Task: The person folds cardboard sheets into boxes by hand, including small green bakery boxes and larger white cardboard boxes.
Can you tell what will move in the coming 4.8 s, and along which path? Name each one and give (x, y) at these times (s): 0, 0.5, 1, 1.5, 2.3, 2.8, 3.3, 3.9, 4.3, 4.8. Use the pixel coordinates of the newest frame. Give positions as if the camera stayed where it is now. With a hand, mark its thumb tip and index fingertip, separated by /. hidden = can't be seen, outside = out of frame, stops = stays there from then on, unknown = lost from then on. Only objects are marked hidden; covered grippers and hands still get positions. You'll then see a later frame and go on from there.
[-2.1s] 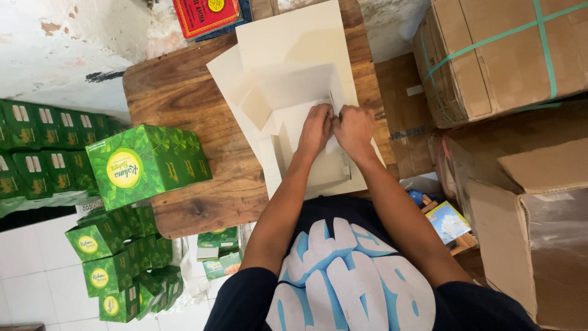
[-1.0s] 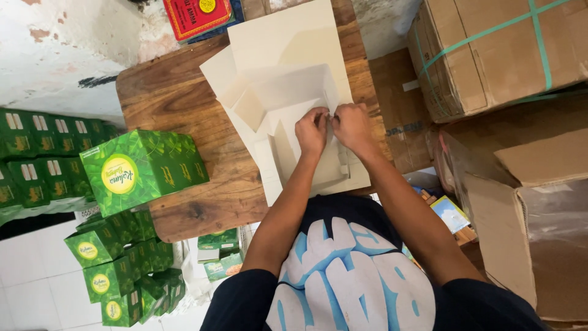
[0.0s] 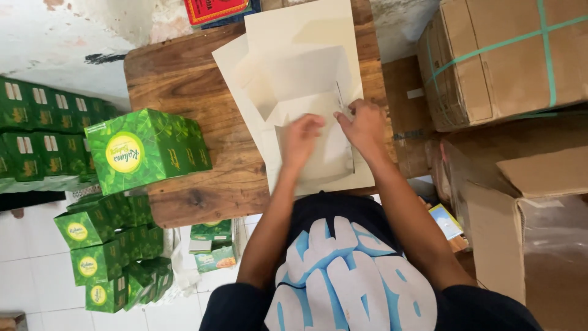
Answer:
left hand: (316, 127)/(322, 122) (269, 124)/(251, 105) (257, 111)/(257, 118) (250, 104)/(252, 111) (247, 111)/(247, 108) (259, 120)/(258, 116) (265, 123)/(261, 122) (266, 124)/(261, 123) (270, 122)/(264, 124) (272, 124)/(269, 122)
right hand: (337, 115)/(351, 110) (283, 134)/(286, 123) (273, 133)/(277, 118) (273, 132)/(278, 125) (284, 114)/(291, 113) (271, 126)/(273, 119) (273, 125)/(272, 123) stops

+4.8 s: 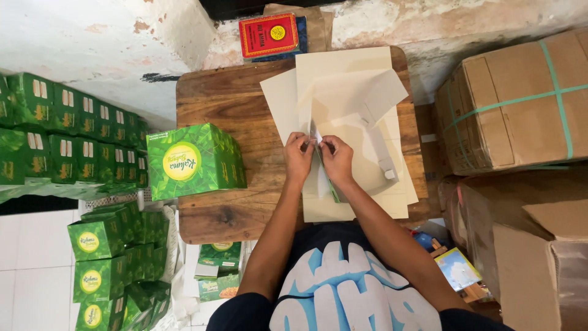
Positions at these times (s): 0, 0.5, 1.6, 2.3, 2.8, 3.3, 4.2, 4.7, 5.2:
partly folded white and green cardboard box: (356, 133) (360, 134) (362, 134) (364, 132) (367, 130) (366, 130) (366, 128) (367, 127) (368, 137)
right hand: (321, 145)/(320, 144) (318, 145)/(323, 140) (323, 145)/(324, 144) (324, 145)/(325, 142) (328, 142)/(329, 139) stops

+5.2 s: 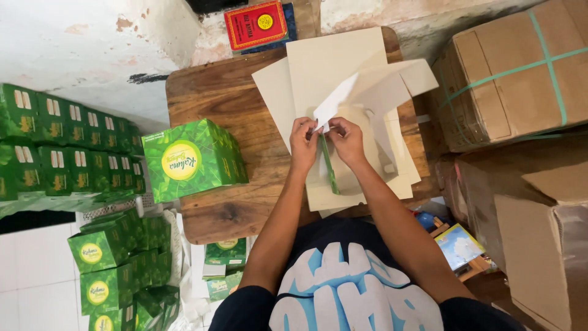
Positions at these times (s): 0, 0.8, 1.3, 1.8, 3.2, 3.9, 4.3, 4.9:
partly folded white and green cardboard box: (367, 124) (359, 134) (354, 133) (356, 132) (358, 136) (358, 137) (357, 137) (353, 141)
left hand: (322, 129)/(319, 128) (318, 136)/(314, 130) (317, 136)/(309, 123) (317, 137)/(309, 128) (319, 142)/(313, 128) (321, 135)/(315, 132) (322, 131)/(316, 135) (318, 130)/(314, 131)
right hand: (331, 132)/(327, 125) (324, 134)/(323, 132) (323, 137)/(320, 129) (323, 135)/(323, 135) (323, 137)/(321, 131) (325, 133)/(322, 130) (323, 129)/(322, 127) (328, 145)/(323, 130)

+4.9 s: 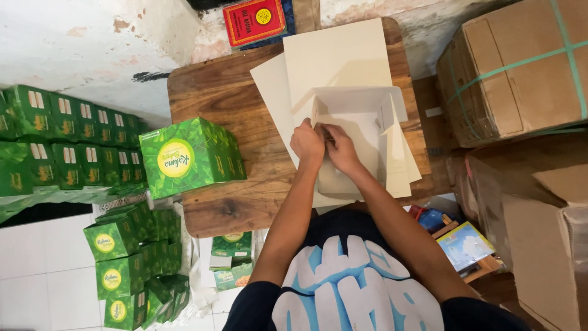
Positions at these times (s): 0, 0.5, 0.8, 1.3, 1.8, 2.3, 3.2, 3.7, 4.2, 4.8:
left hand: (317, 127)/(313, 128) (317, 132)/(312, 129) (317, 133)/(310, 128) (321, 128)/(302, 109) (315, 129)/(314, 113) (328, 132)/(316, 113) (326, 129)/(322, 127) stops
right hand: (326, 143)/(321, 128) (375, 131)/(389, 123) (379, 129)/(388, 128) (380, 134)/(409, 119) (306, 124)/(327, 110) (333, 108)/(332, 106) (336, 133)/(334, 126) (332, 131)/(332, 133) (328, 131)/(327, 134) (328, 131)/(328, 127)

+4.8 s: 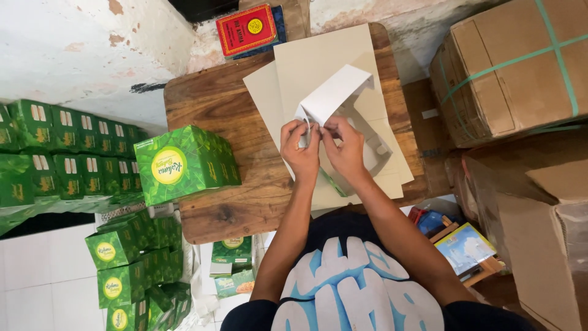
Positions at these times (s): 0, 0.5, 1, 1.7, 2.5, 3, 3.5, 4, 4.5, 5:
partly folded white and green cardboard box: (346, 129) (349, 128) (344, 129) (339, 135) (334, 136) (328, 155) (327, 152) (330, 147) (333, 140) (329, 139)
left hand: (317, 124)/(313, 126) (317, 126)/(314, 126) (317, 129)/(313, 127) (308, 134)/(297, 129) (295, 135)/(291, 128) (292, 133)/(293, 136) (303, 143)/(284, 138) (366, 126)/(359, 123) (344, 129)/(337, 143) (344, 129)/(346, 126)
right hand: (321, 129)/(321, 126) (322, 129)/(324, 127) (322, 128)/(322, 122) (309, 131)/(305, 125) (305, 130)/(300, 128) (301, 140)/(302, 128) (355, 153)/(377, 146) (360, 128)/(368, 124) (371, 120)/(368, 116) (359, 125)/(358, 121)

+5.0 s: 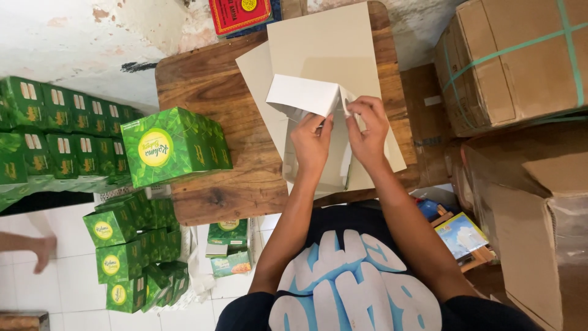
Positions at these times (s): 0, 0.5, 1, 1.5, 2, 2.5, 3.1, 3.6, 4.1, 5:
right hand: (347, 113)/(345, 108) (339, 113)/(343, 112) (338, 114)/(339, 112) (335, 116)/(339, 112) (340, 115)/(340, 111) (341, 115)/(341, 114) (342, 113)/(341, 112) (338, 116)/(342, 115) (338, 113)/(339, 113) (337, 122)/(332, 115)

